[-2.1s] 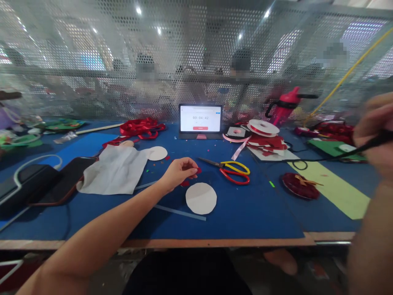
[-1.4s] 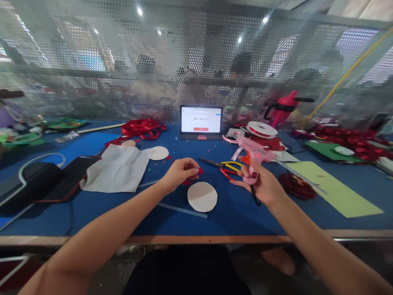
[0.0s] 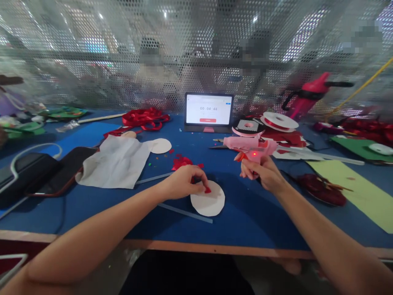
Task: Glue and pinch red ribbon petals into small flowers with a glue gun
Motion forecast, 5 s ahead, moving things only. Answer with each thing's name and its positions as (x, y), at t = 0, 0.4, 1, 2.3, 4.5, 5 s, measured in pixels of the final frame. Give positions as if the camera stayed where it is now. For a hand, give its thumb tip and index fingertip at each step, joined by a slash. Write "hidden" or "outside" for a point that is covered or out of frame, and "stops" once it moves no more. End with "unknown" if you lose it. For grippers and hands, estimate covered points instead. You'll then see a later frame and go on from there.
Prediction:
pink hot glue gun: (253, 148) (254, 147) (247, 149) (231, 168) (231, 170) (227, 167)
red ribbon petal: (207, 189) (202, 194) (200, 170) (204, 176) stops
left hand: (204, 188)/(207, 187) (199, 193)/(202, 195) (202, 172)/(204, 171) (198, 180)/(198, 186) stops
right hand: (242, 160)/(236, 160) (243, 158)/(237, 159) (239, 159)/(235, 164) (230, 177)/(230, 176) (231, 178)/(235, 178) (228, 176)/(224, 174)

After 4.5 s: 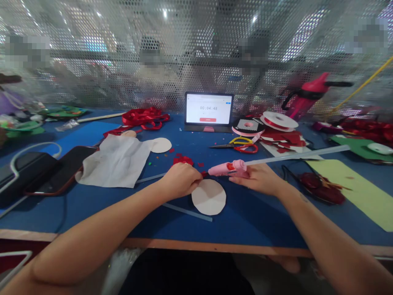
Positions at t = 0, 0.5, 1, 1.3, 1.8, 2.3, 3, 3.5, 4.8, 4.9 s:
pink hot glue gun: (231, 169) (227, 166) (232, 146) (232, 153) (234, 156) (234, 156) (232, 152) stops
right hand: (230, 178)/(234, 177) (228, 175)/(224, 173) (232, 155)/(239, 159) (229, 160)/(233, 165) (241, 180)/(251, 182) (217, 168)/(220, 169) (235, 160)/(240, 161) (236, 164)/(239, 158) (230, 163)/(231, 163) (231, 162)/(232, 162)

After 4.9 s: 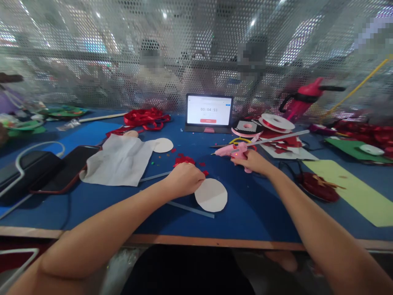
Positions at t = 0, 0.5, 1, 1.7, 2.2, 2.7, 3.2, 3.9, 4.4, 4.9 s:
left hand: (201, 179)/(196, 186) (202, 179)/(196, 186) (202, 179)/(196, 186) (208, 170)/(212, 167) (219, 161)/(230, 156) (225, 169)/(226, 169) (207, 167)/(205, 168) (205, 171)/(195, 173) (193, 165)/(195, 166) (193, 167)/(195, 167)
right hand: (231, 161)/(233, 162) (231, 159)/(237, 161) (229, 155)/(237, 159) (242, 140)/(234, 160) (232, 149)/(227, 164) (235, 150)/(230, 166) (237, 150)/(234, 162) (235, 162)/(241, 164) (241, 198)/(247, 202) (208, 174)/(208, 173)

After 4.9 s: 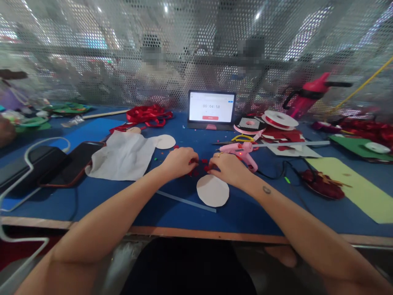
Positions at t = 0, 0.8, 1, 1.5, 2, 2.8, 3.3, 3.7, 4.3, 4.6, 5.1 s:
red ribbon petal: (208, 168) (207, 165) (207, 165) (206, 165) (208, 161) (218, 162) stops
left hand: (195, 163)/(197, 163) (199, 167)/(203, 165) (201, 166)/(205, 167) (201, 166)/(205, 168) (203, 161)/(207, 163) (210, 169)/(213, 166) (211, 170)/(214, 168) (212, 168)/(215, 167) (211, 164)/(216, 165) stops
right hand: (210, 170)/(210, 169) (209, 165)/(209, 166) (210, 166)/(209, 167) (209, 167)/(210, 167) (217, 157)/(215, 158) (220, 157)/(220, 164) (219, 158)/(220, 166) (223, 155)/(219, 165) (218, 164)/(218, 161) stops

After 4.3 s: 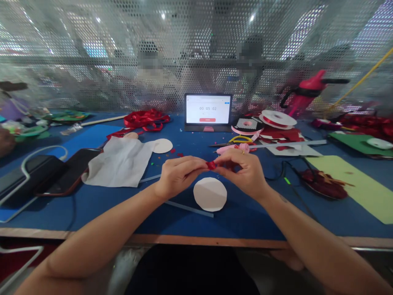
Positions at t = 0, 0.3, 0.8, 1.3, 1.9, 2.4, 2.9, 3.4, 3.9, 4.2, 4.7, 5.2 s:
right hand: (213, 168)/(213, 165) (213, 168)/(212, 164) (213, 170)/(212, 164) (214, 169)/(212, 162) (216, 168)/(216, 169) (218, 167)/(216, 172) (219, 168)/(217, 175) (219, 167)/(216, 172) (216, 169)/(211, 176) (214, 169)/(208, 176) (213, 171)/(206, 176) (213, 168)/(210, 168)

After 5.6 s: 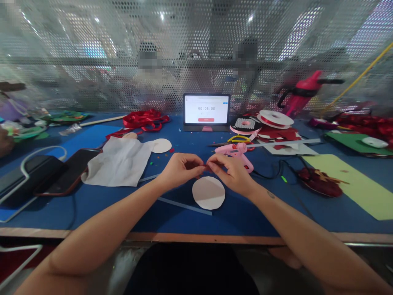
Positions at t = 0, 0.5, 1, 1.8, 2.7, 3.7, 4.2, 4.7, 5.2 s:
pink hot glue gun: (236, 152) (236, 152) (236, 152) (236, 152) (236, 152) (240, 144) (241, 158) (244, 161) (247, 158)
red ribbon petal: hidden hidden hidden hidden (192, 168) (203, 174) (207, 182) stops
left hand: (206, 170)/(205, 171) (208, 170)/(205, 171) (208, 171)/(205, 174) (200, 165)/(204, 161) (195, 168)/(194, 169) (203, 175)/(201, 172) (207, 186)/(206, 180) (208, 188)/(204, 184) (206, 182)/(202, 184)
right hand: (211, 165)/(208, 168) (208, 167)/(209, 171) (208, 166)/(209, 172) (216, 156)/(213, 163) (231, 183)/(248, 187) (235, 156)/(242, 163) (235, 170)/(237, 172) (240, 172)/(239, 170) (240, 169)/(242, 169)

